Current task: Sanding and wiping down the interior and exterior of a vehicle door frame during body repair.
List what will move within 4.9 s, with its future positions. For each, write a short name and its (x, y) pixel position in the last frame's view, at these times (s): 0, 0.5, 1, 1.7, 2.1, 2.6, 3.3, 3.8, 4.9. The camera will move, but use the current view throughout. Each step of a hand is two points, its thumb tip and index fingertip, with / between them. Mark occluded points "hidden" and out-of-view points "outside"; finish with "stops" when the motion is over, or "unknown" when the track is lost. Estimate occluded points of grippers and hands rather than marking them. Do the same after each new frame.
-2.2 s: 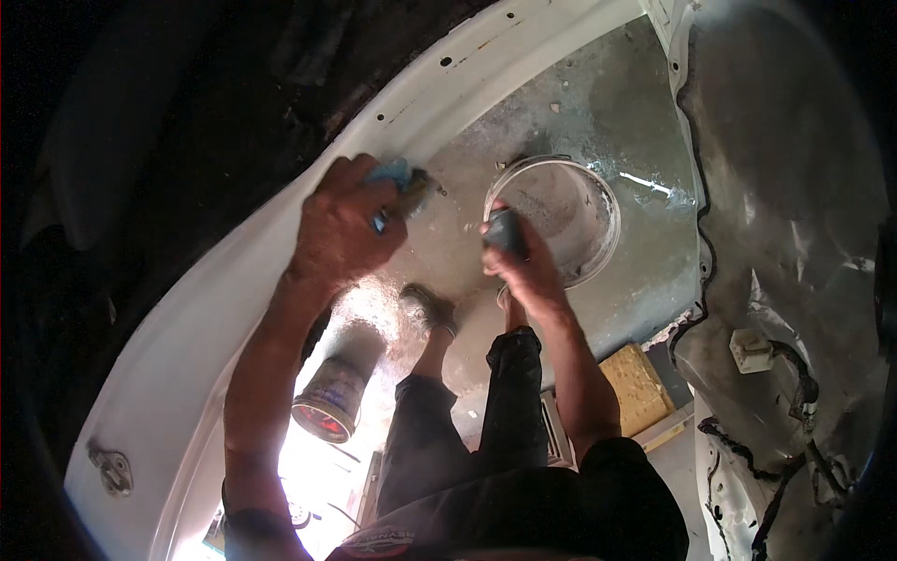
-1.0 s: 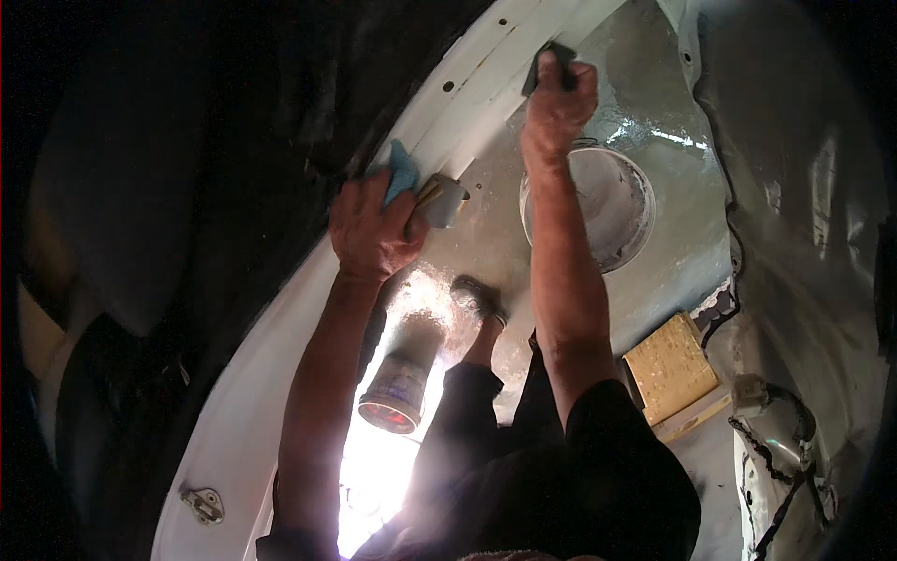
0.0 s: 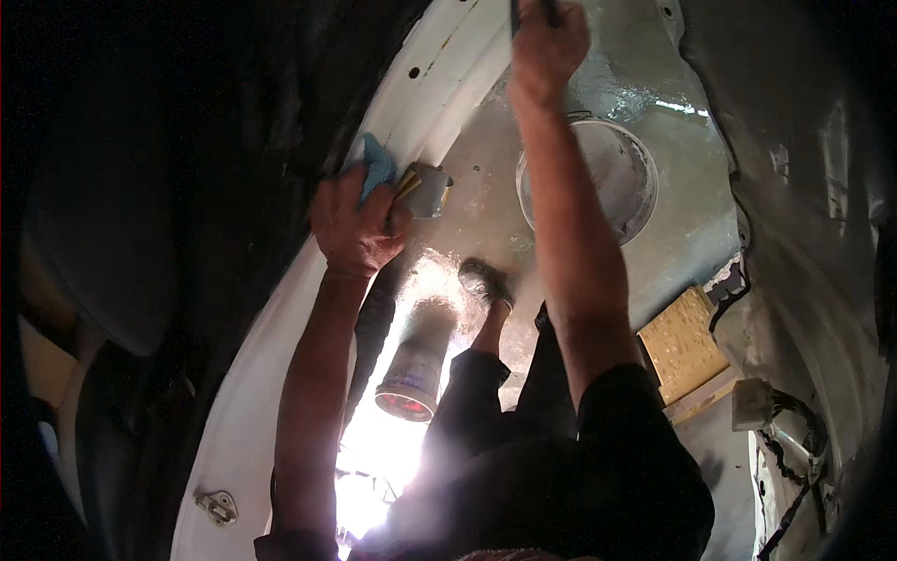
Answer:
blue cloth: (376, 164) (361, 174) (370, 168) (365, 173) (366, 172) (363, 171) (352, 177) (365, 174) (366, 170)
dark sanding pad: (533, 11) (430, 128) (472, 56) (443, 110) (425, 128) (473, 53) (492, 26) (502, 31) outside
folded grey and yellow sandpaper: (425, 189) (405, 198) (416, 193) (410, 197) (409, 195) (409, 194) (400, 198) (410, 196) (410, 193)
right hand: (498, 15)/(505, 38) (432, 109)/(454, 114) (451, 76)/(473, 82) (434, 104)/(454, 119) (426, 106)/(450, 112) (464, 63)/(480, 84) (505, 28)/(513, 46) (505, 9)/(522, 24) (453, 1)/outside

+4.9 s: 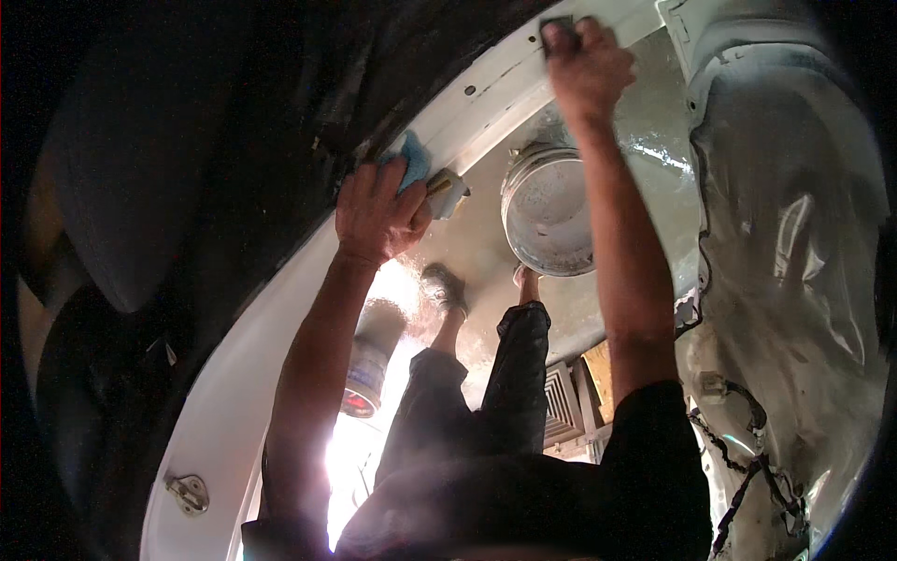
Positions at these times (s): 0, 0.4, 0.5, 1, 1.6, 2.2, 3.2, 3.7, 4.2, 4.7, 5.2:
blue cloth: (411, 160) (416, 156) (405, 161) (418, 157) (438, 198) (429, 327) (415, 343) (396, 349) (392, 349) (396, 347) (420, 335)
dark sanding pad: (559, 36) (547, 53) (495, 106) (559, 46) (500, 85) (371, 208) (374, 243) (364, 265) (377, 251) (430, 195) (479, 234)
folded grey and yellow sandpaper: (446, 192) (449, 192) (438, 195) (447, 192) (460, 222) (441, 336) (426, 353) (406, 364) (401, 364) (406, 361) (433, 348)
left hand: (417, 197)/(411, 198) (421, 199)/(418, 192) (417, 202)/(415, 193) (423, 200)/(420, 193) (454, 247)/(455, 230) (438, 354)/(437, 342) (424, 362)/(420, 356) (406, 368)/(405, 359) (402, 363)/(397, 360) (412, 367)/(403, 360) (423, 356)/(416, 348)
right hand: (537, 35)/(562, 43) (541, 74)/(535, 62) (505, 122)/(490, 103) (562, 76)/(536, 55) (505, 117)/(481, 96) (389, 231)/(357, 223) (375, 263)/(362, 255) (373, 254)/(385, 259) (375, 251)/(382, 252) (423, 201)/(427, 197) (504, 126)/(516, 126)

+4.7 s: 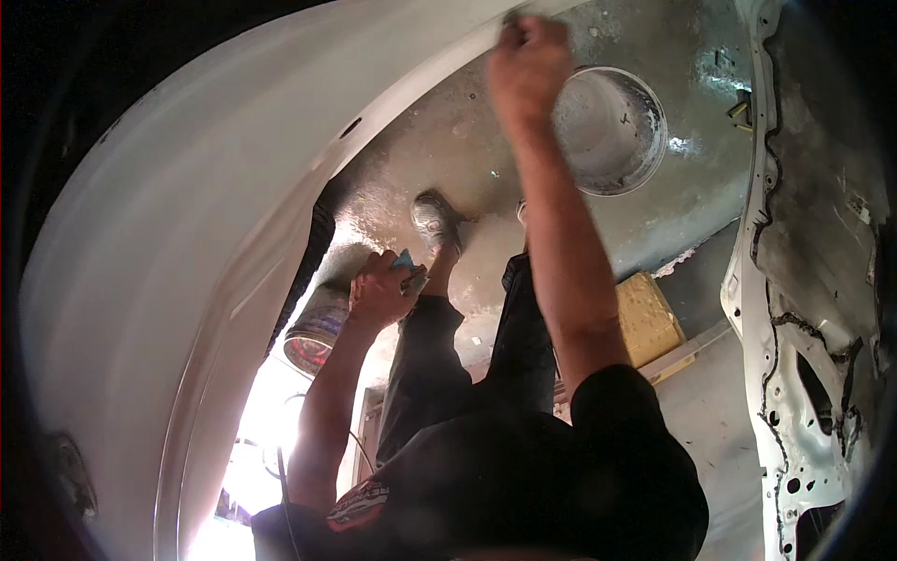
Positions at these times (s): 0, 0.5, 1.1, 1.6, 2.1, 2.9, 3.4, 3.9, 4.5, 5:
blue cloth: (404, 261) (438, 243) (540, 152) (451, 181) hidden hidden hidden hidden hidden hidden
dark sanding pad: (516, 27) (558, 89) (591, 154) hidden hidden hidden hidden hidden hidden hidden
folded grey and yellow sandpaper: (415, 280) (454, 261) (564, 154) (548, 174) (443, 371) hidden hidden hidden hidden hidden
left hand: (423, 287)/(410, 279) (441, 270)/(431, 260) (565, 170)/(551, 150) (505, 218)/(481, 199) unknown
right hand: (505, 32)/(509, 30) outside/(600, 2) (586, 168)/(575, 146) (558, 194)/(552, 160) (450, 390)/(439, 319) unknown

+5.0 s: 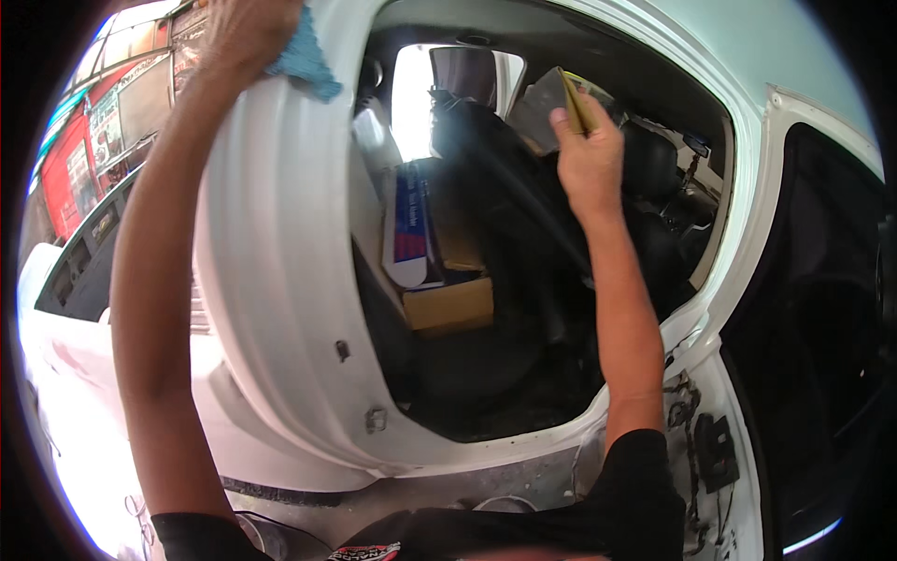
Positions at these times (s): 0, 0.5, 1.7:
blue cloth: (303, 56) (295, 95) (319, 102)
folded grey and yellow sandpaper: (554, 108) (614, 18) hidden
left hand: outside (303, 29)/(313, 5) (323, 20)/(326, 10)
right hand: (563, 109)/(565, 91) outside outside

